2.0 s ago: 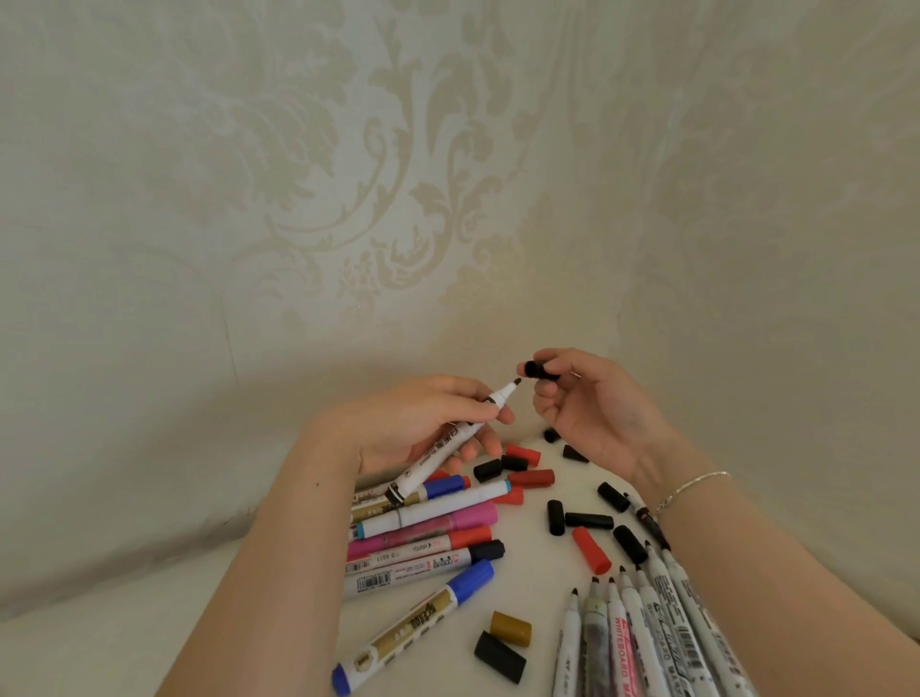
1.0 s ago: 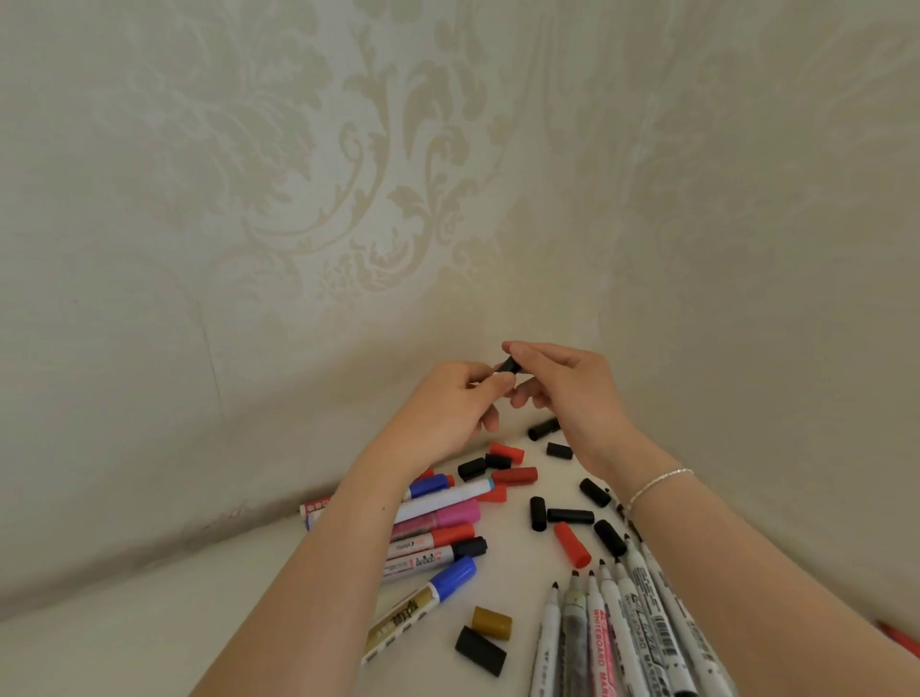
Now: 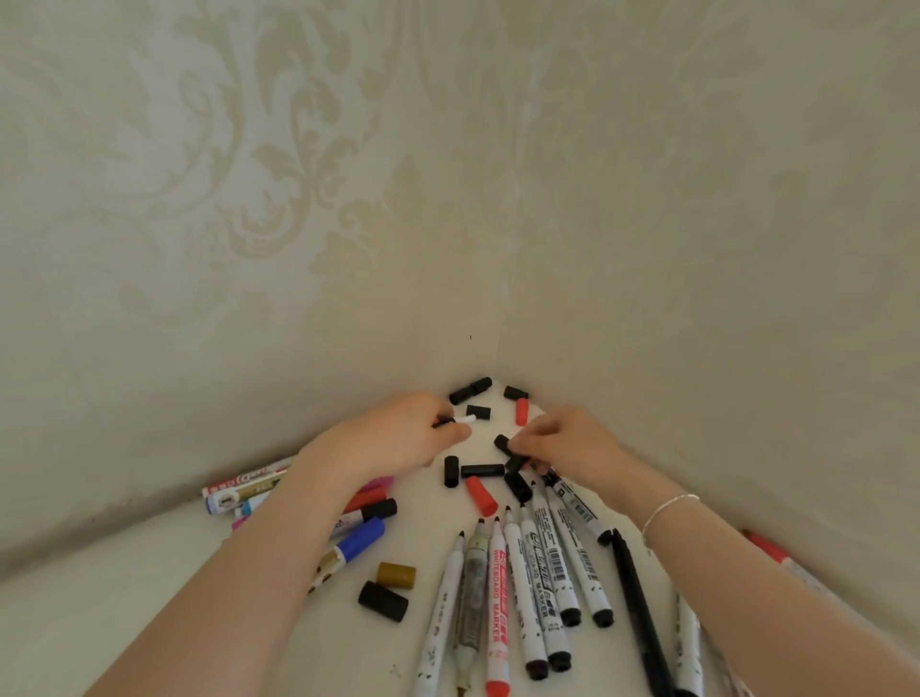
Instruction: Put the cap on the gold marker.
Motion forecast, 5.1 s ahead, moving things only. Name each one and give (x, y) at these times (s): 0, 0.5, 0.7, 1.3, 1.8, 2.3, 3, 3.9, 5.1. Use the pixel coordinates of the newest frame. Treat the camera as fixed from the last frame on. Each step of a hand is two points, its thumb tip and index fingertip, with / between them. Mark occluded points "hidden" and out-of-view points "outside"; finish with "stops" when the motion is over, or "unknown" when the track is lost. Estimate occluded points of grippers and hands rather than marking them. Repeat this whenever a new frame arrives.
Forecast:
white marker with black label: (446, 423) (452, 427) (456, 429) (454, 416) (458, 399) (457, 402) (328, 519) (338, 502) (320, 478)
black cap: (516, 461) (488, 490) stops
black cap: (519, 487) (518, 476) (509, 430) (498, 400) (484, 385) (487, 393) hidden (448, 516) (448, 516)
wide black cap: (382, 601) (382, 601) (382, 601) (382, 601) (382, 601) (382, 601) (382, 601) (399, 467) (428, 511)
left hand: (471, 424)/(456, 445) (470, 431)/(465, 448) (476, 436)/(474, 444) (480, 418)/(478, 434) (486, 392)/(488, 414) (485, 397)/(471, 414) (348, 517)/(354, 521) (352, 500)/(362, 483) (330, 472)/(352, 442)
right hand: (509, 441)/(509, 453) (510, 480)/(506, 458) (509, 437)/(498, 424) (504, 401)/(501, 384) (495, 375)/(492, 372) (487, 382)/(490, 385) (407, 527)/(399, 508) (395, 473)/(381, 457) (426, 499)/(412, 496)

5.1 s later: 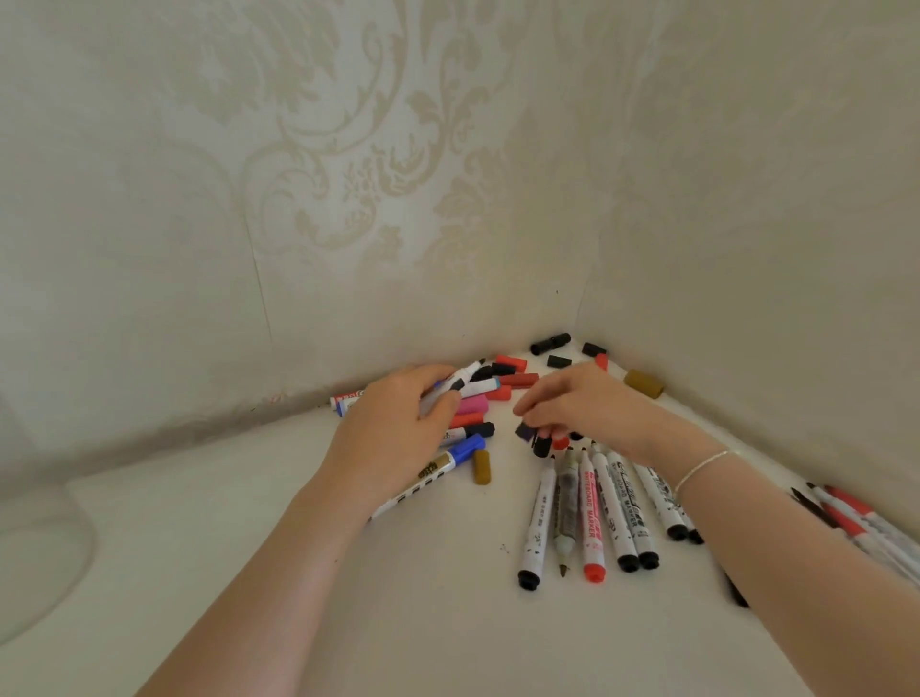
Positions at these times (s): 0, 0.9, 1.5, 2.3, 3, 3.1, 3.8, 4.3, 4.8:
white marker with black label: (443, 389) (476, 294) (472, 296) (478, 303) (476, 301) (476, 299) (476, 299) (478, 292) (472, 300)
black cap: (594, 351) (576, 335) (567, 327) (521, 291) (521, 280) (525, 284) (511, 283) (499, 284) (504, 293)
left hand: (453, 383)/(469, 363) (481, 295)/(493, 279) (474, 297)/(487, 283) (482, 305)/(496, 290) (477, 303)/(490, 289) (475, 302)/(490, 289) (477, 300)/(493, 292) (491, 285)/(503, 288) (501, 291)/(508, 295)
right hand: (526, 421)/(513, 417) (580, 359)/(564, 342) (563, 338)/(551, 324) (527, 292)/(508, 283) (527, 285)/(513, 271) (528, 288)/(510, 272) (516, 277)/(517, 270) (506, 283)/(496, 274) (506, 287)/(498, 285)

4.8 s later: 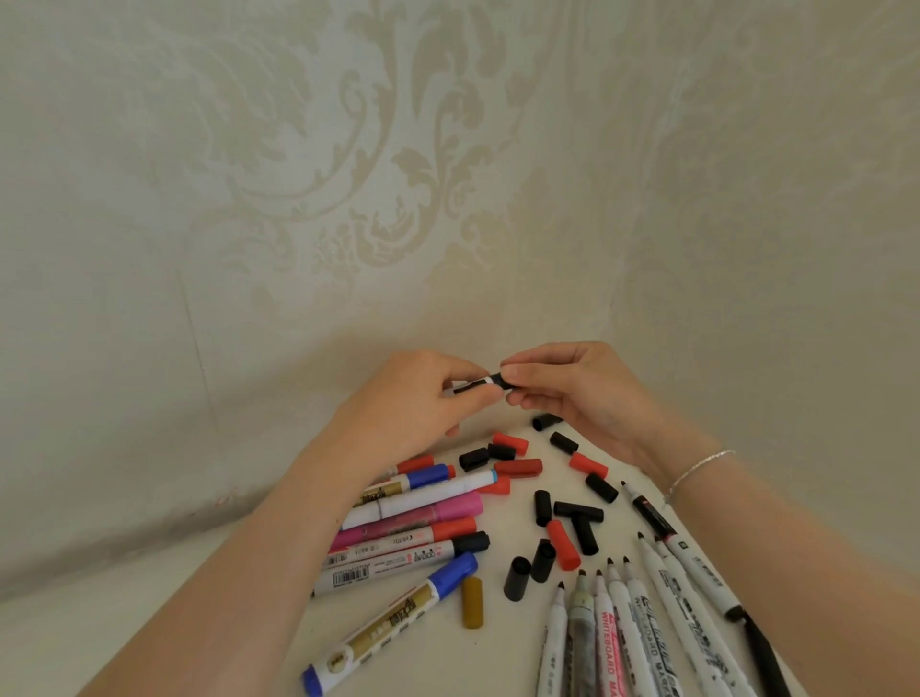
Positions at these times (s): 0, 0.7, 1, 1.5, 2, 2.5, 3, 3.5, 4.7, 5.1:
white marker with black label: (466, 387) (486, 412) (486, 414) (460, 445) (466, 459) (468, 475) (458, 669) (498, 694) outside outside
wide black cap: (516, 578) (516, 578) (516, 578) (516, 578) (516, 578) (516, 578) (516, 578) (516, 578) (516, 578) (547, 568)
black cap: (505, 381) (526, 407) (526, 410) (523, 385) (527, 393) (548, 397) (549, 487) stops
white marker with black end: (553, 648) (553, 648) (553, 648) (553, 648) (553, 648) (553, 648) (553, 648) (553, 648) (469, 498) (468, 482)
left hand: (501, 379)/(509, 379) (519, 410)/(518, 402) (518, 413)/(518, 407) (510, 396)/(518, 424) (514, 403)/(524, 438) (516, 429)/(523, 460) (515, 594)/(492, 592) (522, 582)/(482, 559) (493, 500)/(493, 494) (495, 480)/(498, 475)
right hand: (507, 373)/(497, 369) (513, 385)/(509, 411) (513, 389)/(506, 410) (573, 449)/(562, 433) (563, 455)/(559, 448) (546, 388)/(535, 386) (534, 462)/(544, 456) (588, 503)/(581, 496) (537, 579)/(511, 546) (548, 602)/(515, 557)

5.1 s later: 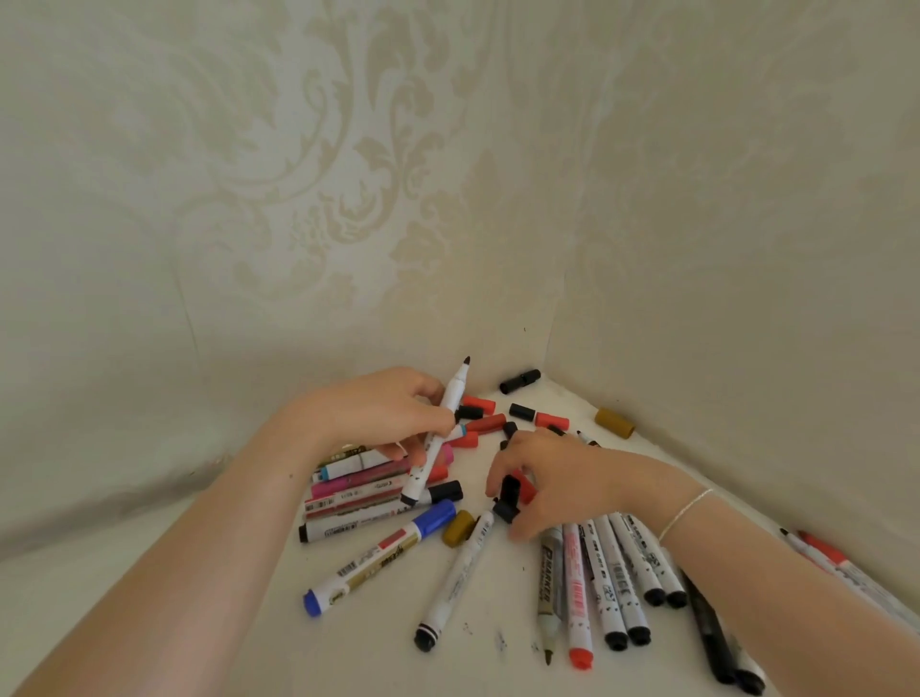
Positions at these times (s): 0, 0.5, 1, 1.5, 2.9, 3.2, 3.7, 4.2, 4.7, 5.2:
wide black cap: (507, 499) (513, 402) (506, 358) (496, 356) (503, 397) (499, 375) (478, 377) (487, 374) (481, 397) (433, 459)
white marker with black end: (437, 431) (441, 433) (442, 437) (468, 377) (446, 399) (448, 392) (446, 388) (456, 384) (454, 400) (365, 488)
left hand: (458, 423)/(462, 421) (464, 425)/(469, 420) (469, 427)/(475, 422) (485, 369)/(478, 399) (463, 393)/(464, 395) (468, 389)/(471, 394) (472, 378)/(472, 390) (488, 380)/(482, 392) (482, 394)/(471, 417) (424, 483)/(418, 458)
right hand: (508, 523)/(481, 492) (510, 391)/(505, 379) (508, 351)/(512, 341) (497, 351)/(504, 346) (515, 394)/(505, 389) (510, 376)/(498, 367) (487, 377)/(476, 364) (485, 380)/(479, 367) (478, 396)/(471, 385) (540, 430)/(526, 425)

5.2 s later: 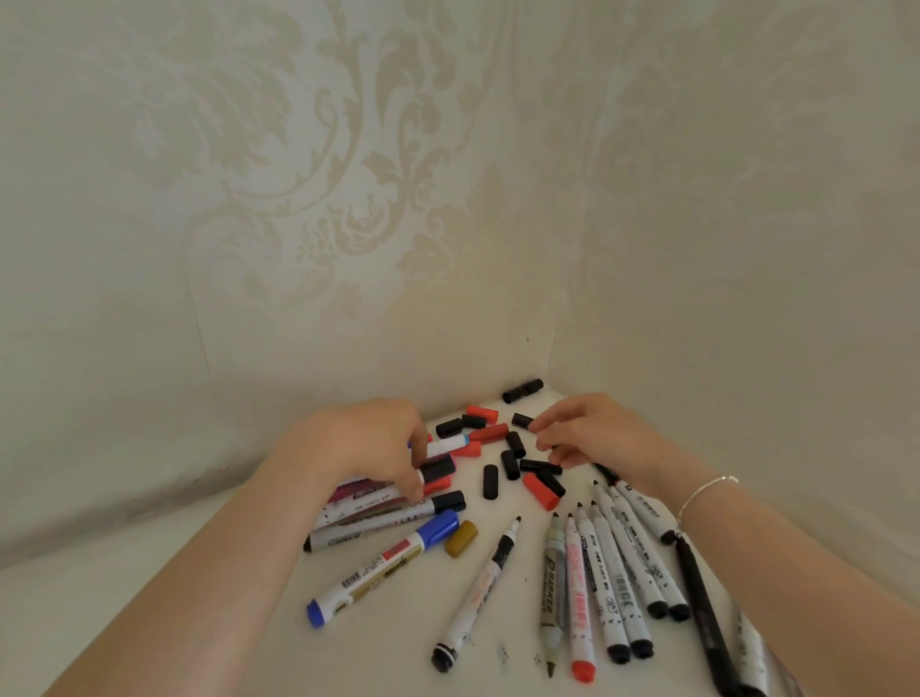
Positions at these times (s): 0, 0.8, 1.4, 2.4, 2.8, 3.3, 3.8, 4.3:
wide black cap: (437, 469) (448, 493) stops
white marker with black end: (369, 497) (392, 512) stops
gold marker with grey barrel: (553, 589) (553, 589) (544, 578) (575, 371) (552, 378) (535, 371) (524, 365) (528, 378)
small gold cap: (460, 539) (460, 539) (462, 546) (508, 422) (513, 416) (503, 406) (492, 414) (485, 432)
left hand: (427, 493)/(422, 468) (451, 472)/(450, 471) (483, 534)/(470, 513) (525, 441)/(520, 420) (528, 432)/(526, 420) (525, 367)/(549, 387) (516, 363)/(532, 387) (522, 381)/(535, 408)
right hand: (543, 440)/(530, 435) (556, 526)/(568, 513) (522, 528)/(528, 509) (589, 354)/(591, 348) (558, 361)/(549, 353) (540, 348)/(522, 357) (515, 351)/(509, 354) (519, 366)/(510, 370)

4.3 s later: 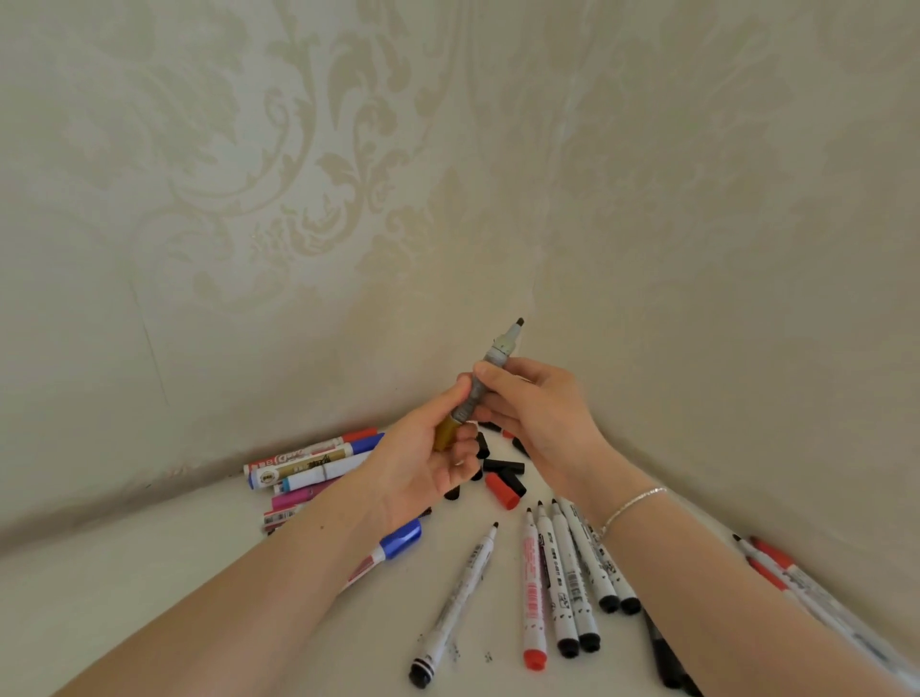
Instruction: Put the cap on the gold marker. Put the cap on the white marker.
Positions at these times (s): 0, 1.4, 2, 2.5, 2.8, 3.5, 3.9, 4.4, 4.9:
gold marker with grey barrel: (483, 378) (461, 386) (462, 391) (458, 393) (457, 395) (389, 433) (339, 492) (357, 425) (354, 426)
small gold cap: (446, 433) hidden hidden hidden hidden hidden hidden (335, 483) (332, 486)
large gold cap: hidden (544, 320) (497, 358) (492, 366) (491, 373) (422, 428) (397, 472) (382, 372) (375, 368)
white marker with red print: (532, 588) (532, 588) (532, 588) (532, 588) (532, 588) (532, 588) (524, 589) (512, 517) (523, 497)
left hand: (478, 381)/(492, 408) (470, 378)/(483, 383) (474, 382)/(490, 391) (477, 378)/(492, 384) (476, 384)/(491, 391) (420, 438)/(408, 430) (383, 489)/(374, 466) (401, 332)/(384, 398) (388, 339)/(390, 392)
right hand: (476, 367)/(469, 371) (542, 316)/(538, 300) (499, 330)/(514, 338) (498, 329)/(508, 350) (498, 336)/(509, 359) (514, 472)/(519, 470) (514, 533)/(518, 510) (509, 466)/(523, 448) (517, 455)/(532, 435)

